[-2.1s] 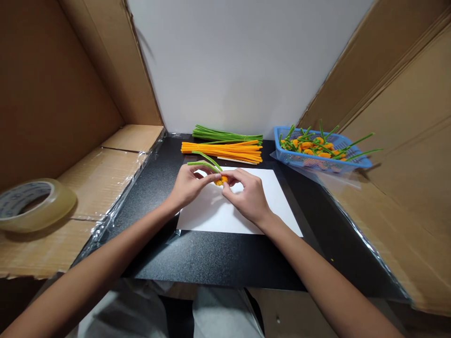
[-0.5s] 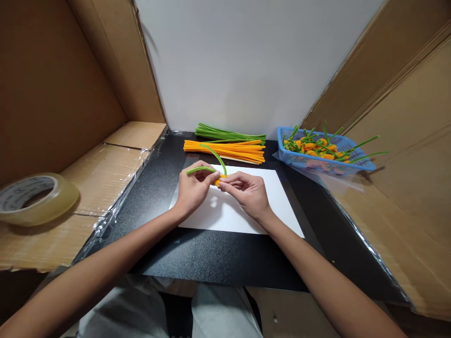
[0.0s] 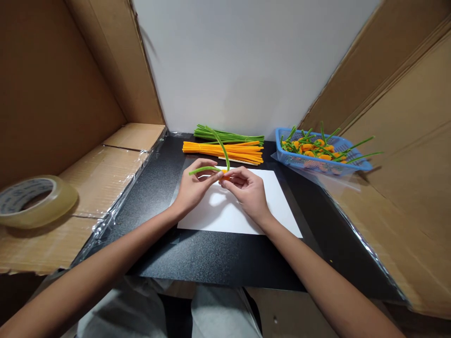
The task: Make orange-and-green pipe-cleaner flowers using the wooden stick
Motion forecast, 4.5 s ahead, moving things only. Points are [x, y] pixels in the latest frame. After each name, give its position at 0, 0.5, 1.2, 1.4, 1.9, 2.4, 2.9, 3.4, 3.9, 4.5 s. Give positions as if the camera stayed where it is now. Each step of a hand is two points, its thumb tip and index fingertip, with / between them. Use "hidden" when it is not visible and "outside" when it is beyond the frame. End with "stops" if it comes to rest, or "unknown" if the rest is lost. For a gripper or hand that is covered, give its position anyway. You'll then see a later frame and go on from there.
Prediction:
orange-and-green pipe-cleaner flower: [224, 173] [225, 177] [223, 183] [223, 185] [224, 185] [222, 184] [223, 183] [222, 185] [220, 185] [210, 187]
left hand: [226, 175]/[219, 170] [228, 179]/[225, 174] [227, 181]/[227, 180] [224, 180]/[224, 181] [225, 175]/[225, 177] [225, 180]/[223, 182] [226, 177]/[223, 180] [226, 174]/[225, 183] [225, 174]/[221, 183] [217, 163]/[205, 187]
right hand: [219, 183]/[226, 177] [226, 176]/[228, 173] [231, 181]/[223, 184] [229, 183]/[220, 186] [224, 186]/[221, 183] [224, 183]/[221, 186] [224, 179]/[224, 183] [225, 177]/[225, 185] [221, 177]/[223, 184] [215, 186]/[217, 192]

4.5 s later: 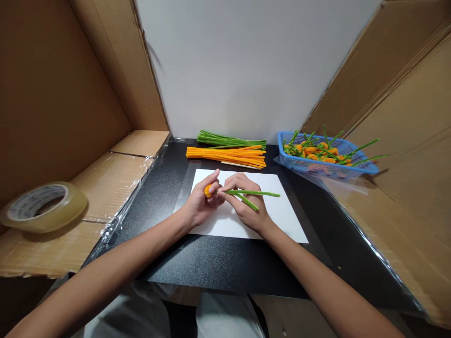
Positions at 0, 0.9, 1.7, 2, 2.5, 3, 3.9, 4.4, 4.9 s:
orange-and-green pipe-cleaner flower: [214, 192] [225, 176] [224, 181] [225, 180] [230, 174] [229, 180] [226, 185] [229, 182] [230, 185]
left hand: [220, 168]/[208, 192] [231, 181]/[227, 173] [228, 186]/[226, 181] [231, 188]/[227, 176] [228, 182]/[231, 175] [230, 183]/[229, 183] [230, 189]/[228, 191] [224, 179]/[225, 181] [229, 186]/[224, 184]
right hand: [218, 191]/[220, 196] [230, 178]/[230, 181] [233, 177]/[235, 190] [235, 174]/[234, 184] [231, 179]/[230, 176] [229, 180]/[227, 179] [224, 185]/[223, 187] [229, 179]/[228, 181] [228, 180]/[227, 181]

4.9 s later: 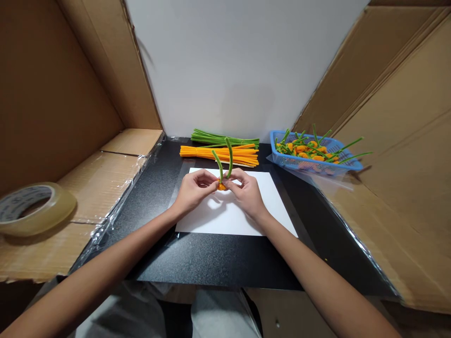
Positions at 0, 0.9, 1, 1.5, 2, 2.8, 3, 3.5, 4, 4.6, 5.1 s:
left hand: [222, 184]/[217, 182] [224, 187]/[221, 183] [224, 186]/[220, 183] [219, 181]/[216, 175] [225, 188]/[218, 182] [220, 183]/[217, 173] [220, 183]/[216, 172] [220, 184]/[203, 157] [220, 192]/[226, 182] [216, 190]/[224, 185] [220, 190]/[218, 188]
right hand: [221, 178]/[220, 179] [226, 176]/[224, 174] [225, 177]/[219, 176] [221, 183]/[214, 179] [223, 181]/[221, 182] [220, 181]/[219, 180] [219, 182]/[220, 180] [220, 181]/[218, 180] [220, 189]/[216, 190] stops

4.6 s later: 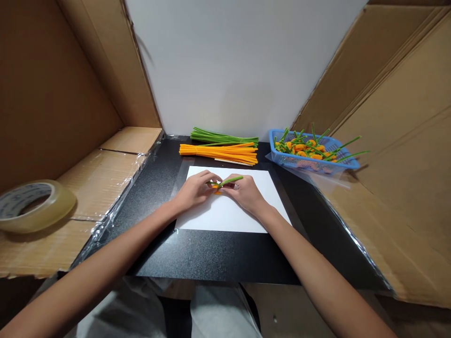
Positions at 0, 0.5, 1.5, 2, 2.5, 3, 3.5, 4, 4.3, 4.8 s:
orange-and-green pipe-cleaner flower: [218, 187] [219, 185] [217, 189] [217, 190] [219, 192] [220, 189] [220, 197] [221, 192] [221, 191] [218, 182]
left hand: [215, 188]/[223, 183] [219, 188]/[217, 186] [213, 190]/[215, 190] [214, 191]/[216, 192] [213, 189]/[216, 192] [219, 192]/[216, 189] [215, 194]/[220, 196] [216, 190]/[218, 191] [217, 190]/[218, 191] [215, 182]/[215, 179]
right hand: [220, 189]/[219, 187] [219, 188]/[217, 190] [222, 188]/[218, 192] [225, 189]/[219, 193] [223, 188]/[222, 192] [221, 185]/[222, 192] [224, 191]/[225, 200] [224, 190]/[227, 198] [221, 189]/[229, 196] [218, 180]/[216, 178]

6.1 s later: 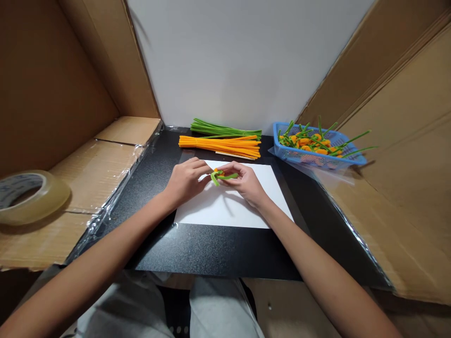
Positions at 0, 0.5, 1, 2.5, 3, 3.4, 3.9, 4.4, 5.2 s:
left hand: [211, 174]/[211, 177] [218, 176]/[215, 176] [219, 172]/[216, 175] [221, 170]/[216, 173] [218, 169]/[214, 167] [217, 169]/[210, 165] [219, 170]/[217, 169] [218, 167]/[217, 163] [222, 176]/[216, 167]
right hand: [217, 181]/[218, 171] [220, 171]/[219, 170] [221, 173]/[221, 171] [222, 169]/[221, 169] [218, 172]/[215, 171] [220, 169]/[218, 172] [219, 170]/[219, 167] [219, 174]/[215, 161] [221, 170]/[223, 176]

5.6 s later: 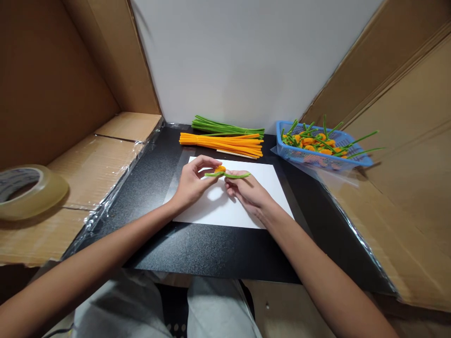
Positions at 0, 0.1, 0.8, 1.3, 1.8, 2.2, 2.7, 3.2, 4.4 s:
left hand: [225, 174]/[218, 167] [224, 173]/[216, 168] [220, 170]/[218, 169] [219, 173]/[217, 170] [217, 171]/[222, 166] [215, 170]/[217, 168] [214, 168]/[216, 167] [214, 164]/[208, 143] [224, 179]/[217, 172]
right hand: [219, 169]/[224, 181] [221, 167]/[222, 176] [216, 172]/[219, 169] [217, 172]/[220, 171] [220, 169]/[221, 170] [220, 168]/[223, 170] [224, 173]/[220, 175] [222, 167]/[223, 162] [223, 171]/[221, 170]

